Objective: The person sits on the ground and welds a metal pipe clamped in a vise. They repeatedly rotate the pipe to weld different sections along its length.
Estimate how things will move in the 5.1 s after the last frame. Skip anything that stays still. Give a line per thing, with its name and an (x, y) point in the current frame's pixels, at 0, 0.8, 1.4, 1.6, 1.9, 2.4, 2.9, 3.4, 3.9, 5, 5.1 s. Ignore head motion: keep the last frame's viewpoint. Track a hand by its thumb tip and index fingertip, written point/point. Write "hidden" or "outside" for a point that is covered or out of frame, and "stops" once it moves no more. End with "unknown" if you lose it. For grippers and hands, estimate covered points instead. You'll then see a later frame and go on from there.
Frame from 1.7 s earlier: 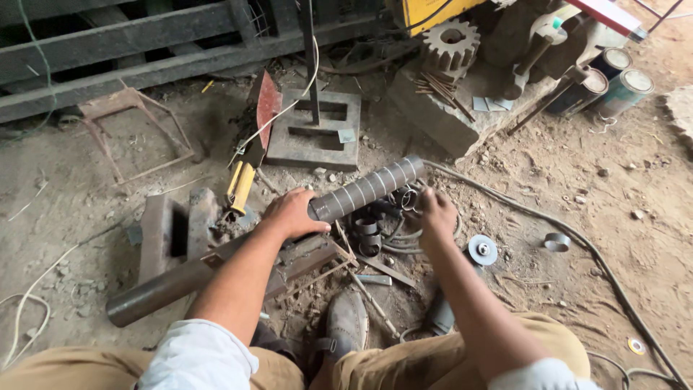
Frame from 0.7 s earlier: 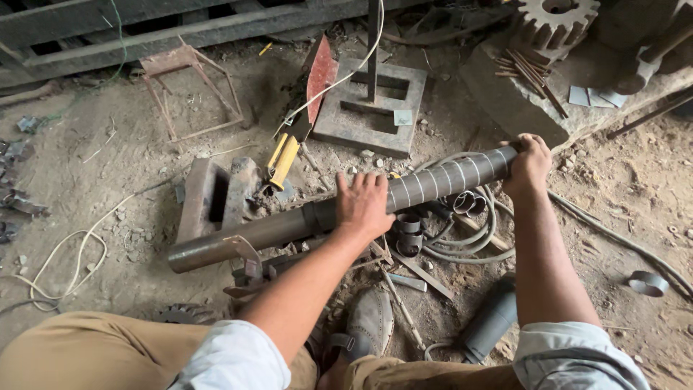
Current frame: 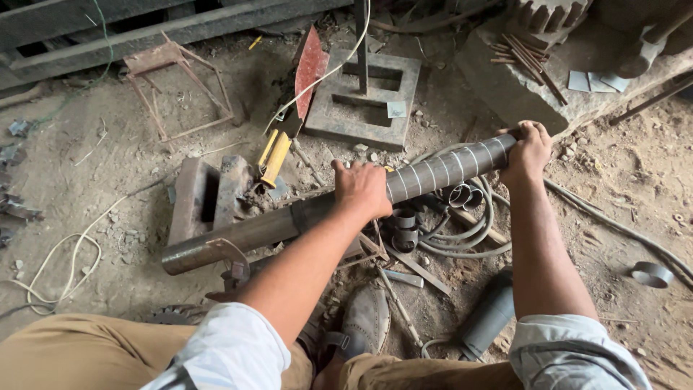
long metal pipe with white ring marks: (342, 205) (341, 203) (327, 207) (327, 207) (321, 207) (327, 205) stops
left hand: (385, 212)/(374, 186) (362, 228)/(347, 184) (359, 219)/(345, 187) (361, 218)/(345, 187) (353, 214)/(346, 182) (358, 217)/(348, 191) (365, 210)/(357, 181) (364, 210)/(360, 178) (366, 215)/(356, 185) stops
right hand: (528, 123)/(523, 121) (526, 126)/(522, 122) (537, 150)/(537, 140) (530, 155)/(534, 143) (523, 152)/(529, 136) (518, 153)/(509, 147) (516, 154)/(507, 149) (517, 155)/(507, 151) stops

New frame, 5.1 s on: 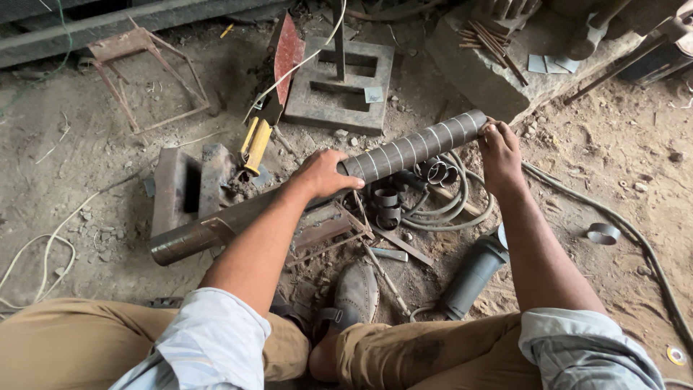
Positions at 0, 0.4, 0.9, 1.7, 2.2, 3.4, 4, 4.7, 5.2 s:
long metal pipe with white ring marks: (321, 186) (320, 187) (320, 188) (299, 198) (320, 192) stops
left hand: (359, 188)/(348, 166) (359, 188)/(349, 170) (359, 186)/(349, 170) (305, 184)/(297, 140) (211, 255)/(223, 209) (224, 243)/(235, 215) (228, 239)/(236, 219) (239, 247)/(229, 208) (239, 249)/(231, 216)
right hand: (490, 128)/(482, 129) (491, 128)/(484, 130) (491, 127)/(484, 128) (490, 148)/(485, 142) (370, 173)/(367, 167) (356, 162)/(356, 161) (361, 162)/(356, 161) (370, 161)/(361, 157) (364, 158)/(356, 156)

